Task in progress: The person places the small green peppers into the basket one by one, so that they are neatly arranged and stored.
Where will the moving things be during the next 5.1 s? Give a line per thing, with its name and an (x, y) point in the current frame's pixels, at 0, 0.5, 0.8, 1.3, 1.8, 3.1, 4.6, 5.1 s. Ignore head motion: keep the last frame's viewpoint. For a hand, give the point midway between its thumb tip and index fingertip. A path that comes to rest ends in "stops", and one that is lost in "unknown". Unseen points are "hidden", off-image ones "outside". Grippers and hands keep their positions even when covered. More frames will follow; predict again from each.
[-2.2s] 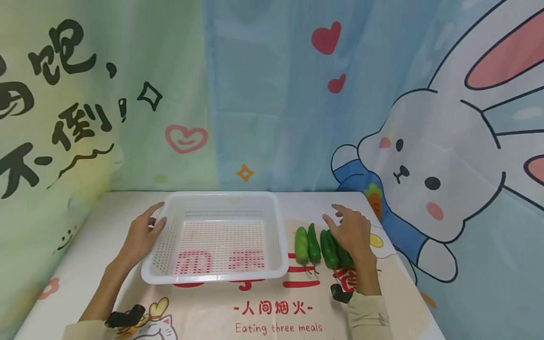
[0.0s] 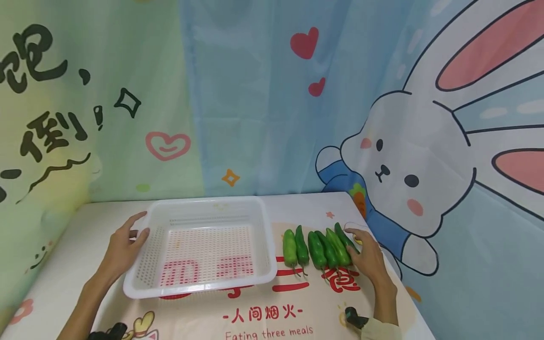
dark green pepper: (344, 238) (346, 239) (346, 239) (345, 239) (345, 239) (347, 235) (314, 214) (299, 214)
right hand: (352, 237) (353, 243) (353, 242) (352, 242) (352, 243) (353, 236) (322, 217) (307, 216)

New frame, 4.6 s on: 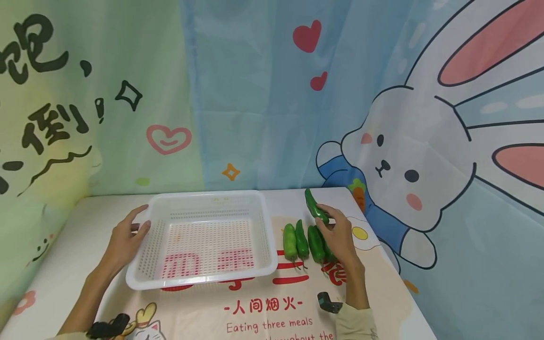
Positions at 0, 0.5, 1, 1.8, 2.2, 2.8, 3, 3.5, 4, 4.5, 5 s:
dark green pepper: (314, 208) (299, 208) (283, 205) (252, 206) (237, 210) (216, 216) (211, 217) (200, 222) (193, 226) (186, 230) (183, 236)
right hand: (322, 211) (308, 210) (292, 208) (263, 211) (248, 214) (228, 219) (222, 221) (211, 225) (203, 228) (197, 232) (193, 236)

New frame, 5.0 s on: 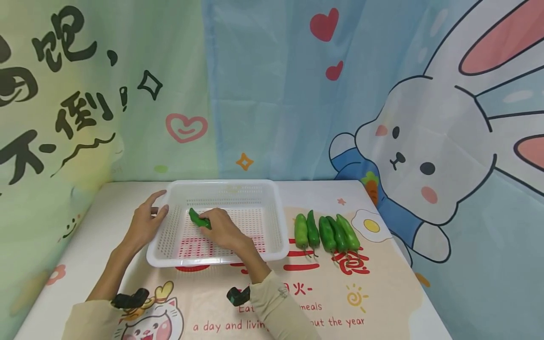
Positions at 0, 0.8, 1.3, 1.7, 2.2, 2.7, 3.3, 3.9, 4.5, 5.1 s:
dark green pepper: (199, 220) (192, 227) (186, 230) stops
right hand: (209, 221) (202, 227) (196, 236) (193, 240) (206, 224) (219, 215) (243, 213) (268, 210) (294, 207) (319, 207)

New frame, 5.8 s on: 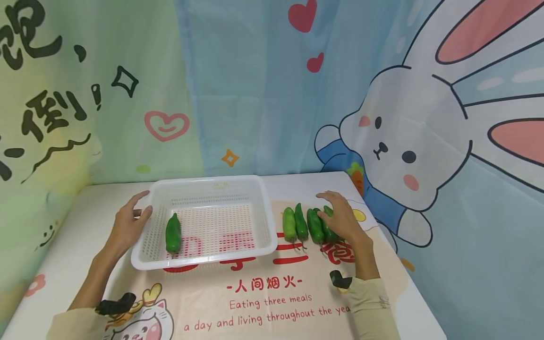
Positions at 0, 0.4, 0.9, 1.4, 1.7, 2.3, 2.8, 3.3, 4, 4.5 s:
light green pepper: (330, 213) (330, 213) (330, 213) (330, 213) (331, 217) (329, 217) (331, 217) (334, 218) (332, 213) (317, 205)
right hand: (323, 203) (330, 207) (334, 213) (334, 215) (334, 215) (331, 219) (333, 219) (335, 220) (333, 214) (320, 208)

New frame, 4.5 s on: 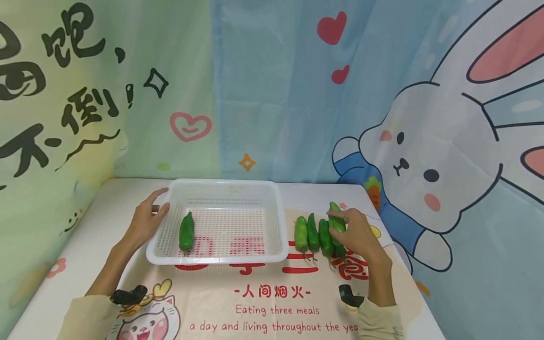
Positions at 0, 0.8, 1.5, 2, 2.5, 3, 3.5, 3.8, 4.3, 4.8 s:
light green pepper: (337, 218) (310, 212) (294, 206) (277, 207) (260, 210) (246, 212) (234, 214) (228, 216) (217, 220) (210, 224)
right hand: (334, 220) (308, 213) (292, 208) (275, 205) (259, 206) (245, 208) (235, 210) (229, 212) (220, 216) (213, 222)

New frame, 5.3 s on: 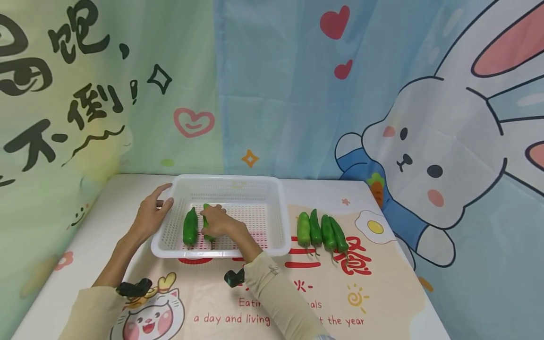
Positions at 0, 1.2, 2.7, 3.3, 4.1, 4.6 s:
right hand: (211, 221) (211, 219) (239, 204) (266, 208) (306, 207) (327, 212)

